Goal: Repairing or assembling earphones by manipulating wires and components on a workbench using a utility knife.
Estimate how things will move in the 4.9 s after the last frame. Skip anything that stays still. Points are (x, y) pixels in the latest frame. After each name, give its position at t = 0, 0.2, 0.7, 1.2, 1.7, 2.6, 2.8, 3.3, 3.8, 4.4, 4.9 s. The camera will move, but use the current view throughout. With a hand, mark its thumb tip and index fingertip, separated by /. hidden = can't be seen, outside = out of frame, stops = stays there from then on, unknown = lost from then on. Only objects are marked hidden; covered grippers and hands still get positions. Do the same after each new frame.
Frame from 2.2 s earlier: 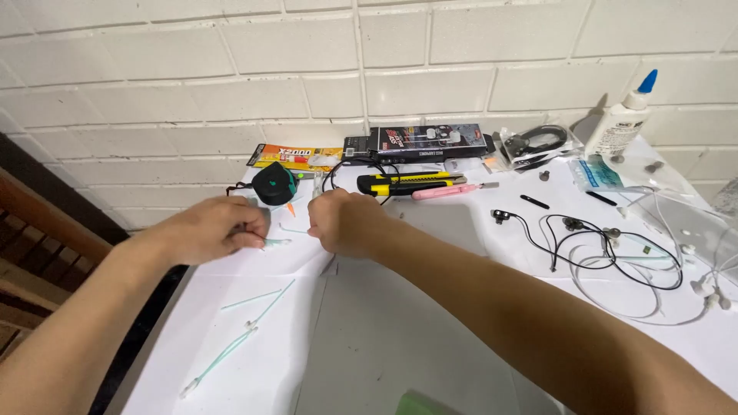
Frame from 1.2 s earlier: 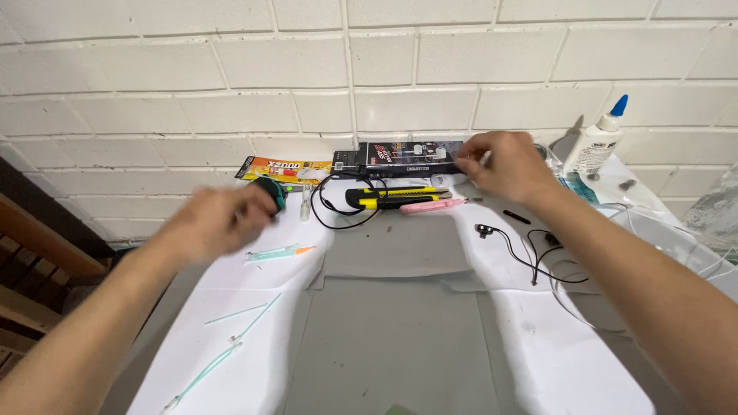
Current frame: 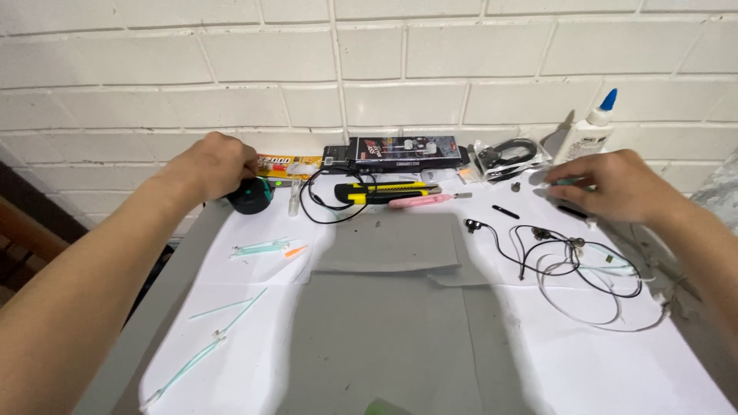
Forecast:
clear plastic bag of cotton swabs: (570, 184) (570, 184) (569, 193) (569, 190) (566, 189) (469, 241) (465, 233) (443, 205) (490, 120) (464, 151) (461, 157)
bunch of used teal cotton swabs: (211, 340) (211, 340) (211, 340) (211, 340) (235, 317) (245, 262) stops
left hand: (244, 172)/(249, 178) (275, 176)/(297, 160) (319, 235)/(356, 247) (239, 310)/(226, 304) (224, 319)/(244, 299) (463, 234)/(468, 207) (445, 241)/(443, 185) (422, 215)/(414, 210) (456, 115)/(462, 85) (430, 162)/(443, 147) (437, 163)/(445, 159)
right hand: (555, 194)/(546, 181) (559, 203)/(552, 187) (577, 210)/(549, 180) (571, 213)/(558, 173) (579, 204)/(558, 181) (478, 266)/(468, 263) (499, 246)/(508, 172) (437, 211)/(438, 206) (482, 126)/(493, 107) (461, 155)/(458, 127) (458, 166)/(457, 135)

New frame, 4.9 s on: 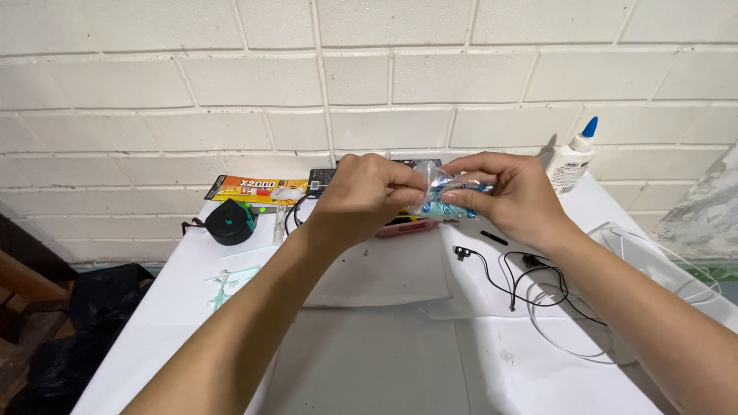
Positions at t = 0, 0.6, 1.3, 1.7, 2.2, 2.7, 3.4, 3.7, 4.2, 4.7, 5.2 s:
clear plastic bag of cotton swabs: (447, 193) (524, 163) (512, 191) (500, 192) (462, 181) (424, 169) stops
black wired earphones: (519, 274) (519, 274) (519, 274) (519, 274) (519, 274) (519, 274) (487, 275) (484, 277) (476, 278) (471, 278) (470, 280)
single cotton swab: hidden (401, 113) (398, 154) (399, 151) (404, 174) (408, 214) (427, 222) (429, 217) (431, 223) (432, 228) (433, 233)
left hand: (423, 195)/(431, 191) (368, 121)/(373, 116) (406, 135)/(394, 117) (407, 133)/(398, 116) (415, 158)/(408, 142) (407, 194)/(408, 197) (414, 208)/(426, 206) (439, 224)/(445, 196) (449, 240)/(462, 235) (438, 235)/(450, 230) (432, 231)/(442, 220)
right hand: (445, 198)/(442, 166) (514, 170)/(517, 137) (529, 198)/(526, 183) (509, 189)/(509, 178) (435, 170)/(436, 171) (478, 237)/(479, 227) (481, 274)/(469, 248) (456, 268)/(455, 243) (457, 261)/(457, 242) (457, 262)/(454, 244) (459, 256)/(452, 246)

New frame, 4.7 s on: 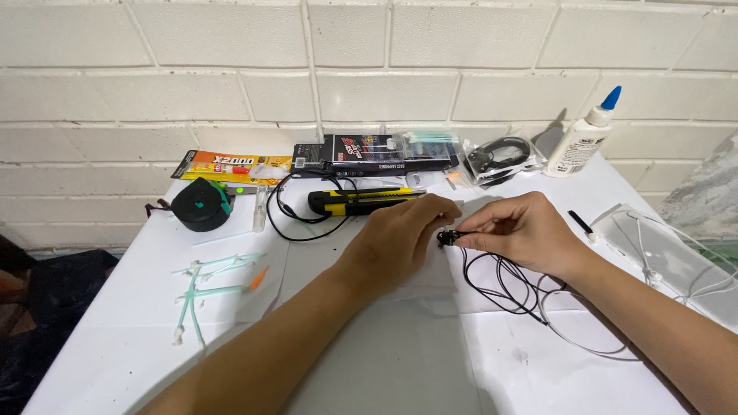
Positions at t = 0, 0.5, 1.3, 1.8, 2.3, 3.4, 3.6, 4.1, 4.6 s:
single cotton swab: (435, 212) (436, 218) (438, 229) hidden hidden hidden hidden hidden hidden
left hand: (442, 220)/(457, 215) (434, 215)/(447, 203) (431, 234)/(455, 215) (431, 237)/(446, 227) (425, 240)/(443, 233) (444, 234)/(448, 228) (445, 238)/(444, 234) stops
right hand: (461, 249)/(457, 230) (463, 243)/(455, 231) (454, 241)/(458, 240) (454, 238)/(456, 240) (453, 238)/(454, 237) (454, 242)/(461, 244) (453, 243)/(462, 245) (452, 242)/(459, 243) (454, 241)/(458, 240)

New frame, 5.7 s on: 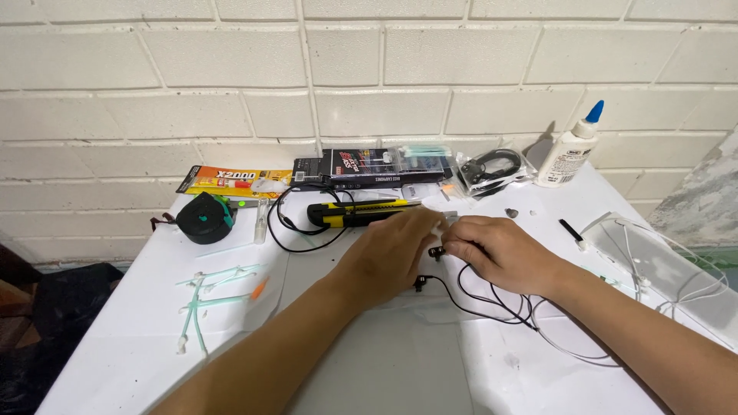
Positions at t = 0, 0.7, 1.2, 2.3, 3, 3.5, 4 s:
black wired earphones: (480, 286) (479, 285) (479, 286) (481, 288) (489, 277) (489, 277) (461, 277)
left hand: (434, 238)/(442, 226) (416, 239)/(431, 239) (414, 240)/(431, 242) (417, 244)/(431, 243) (412, 243)/(428, 245) (416, 239)/(425, 241) (417, 237)/(421, 236)
right hand: (447, 243)/(451, 250) (448, 244)/(454, 253) (447, 245)/(453, 254) (450, 247)/(445, 250) (452, 277)/(450, 270) (435, 301)/(435, 294) (434, 275)/(432, 272)

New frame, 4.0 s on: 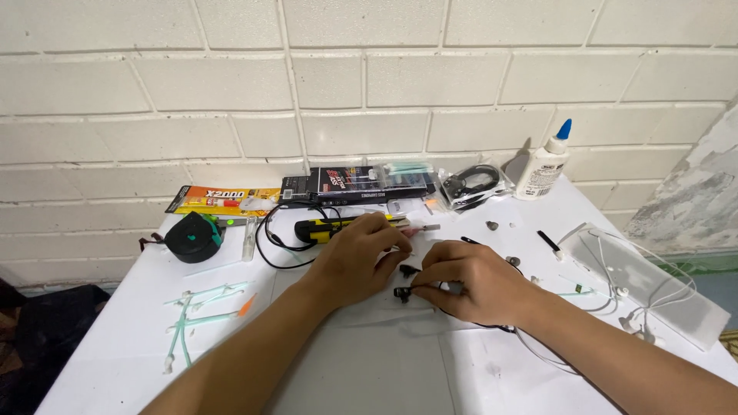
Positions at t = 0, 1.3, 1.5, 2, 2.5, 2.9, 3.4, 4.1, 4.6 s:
black wired earphones: (444, 288) (446, 297) (447, 298) (447, 296) (448, 300) stops
right hand: (418, 287)/(416, 284) (432, 253)/(431, 252) (429, 256)/(429, 257) (425, 264)/(427, 261) stops

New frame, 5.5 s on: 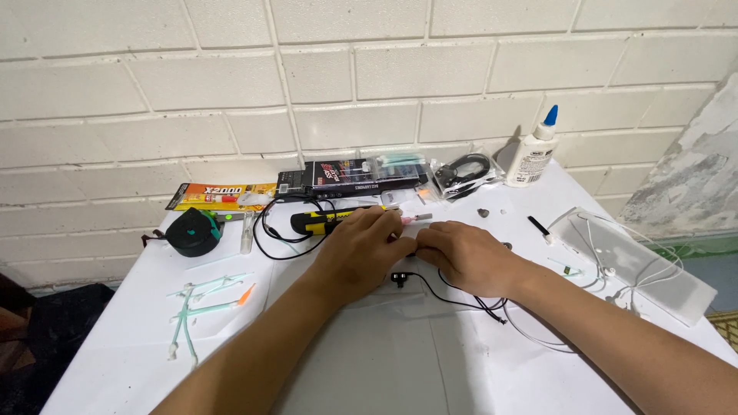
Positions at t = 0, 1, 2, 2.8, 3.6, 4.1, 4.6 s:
black wired earphones: (446, 290) (448, 288) (447, 291) (445, 289) (450, 280) (478, 271) (476, 275)
single cotton swab: hidden hidden (405, 229) hidden hidden (419, 200) hidden
left hand: (402, 240)/(406, 244) (412, 263)/(408, 254) (405, 237)/(411, 225) (407, 238)/(410, 239) (417, 230)/(402, 228) (436, 203)/(425, 201) (434, 220)/(427, 221)
right hand: (423, 251)/(423, 255) (422, 249)/(426, 258) (422, 241)/(429, 251) (434, 230)/(447, 248) (431, 230)/(440, 240) (448, 213)/(461, 233) (445, 229)/(468, 243)

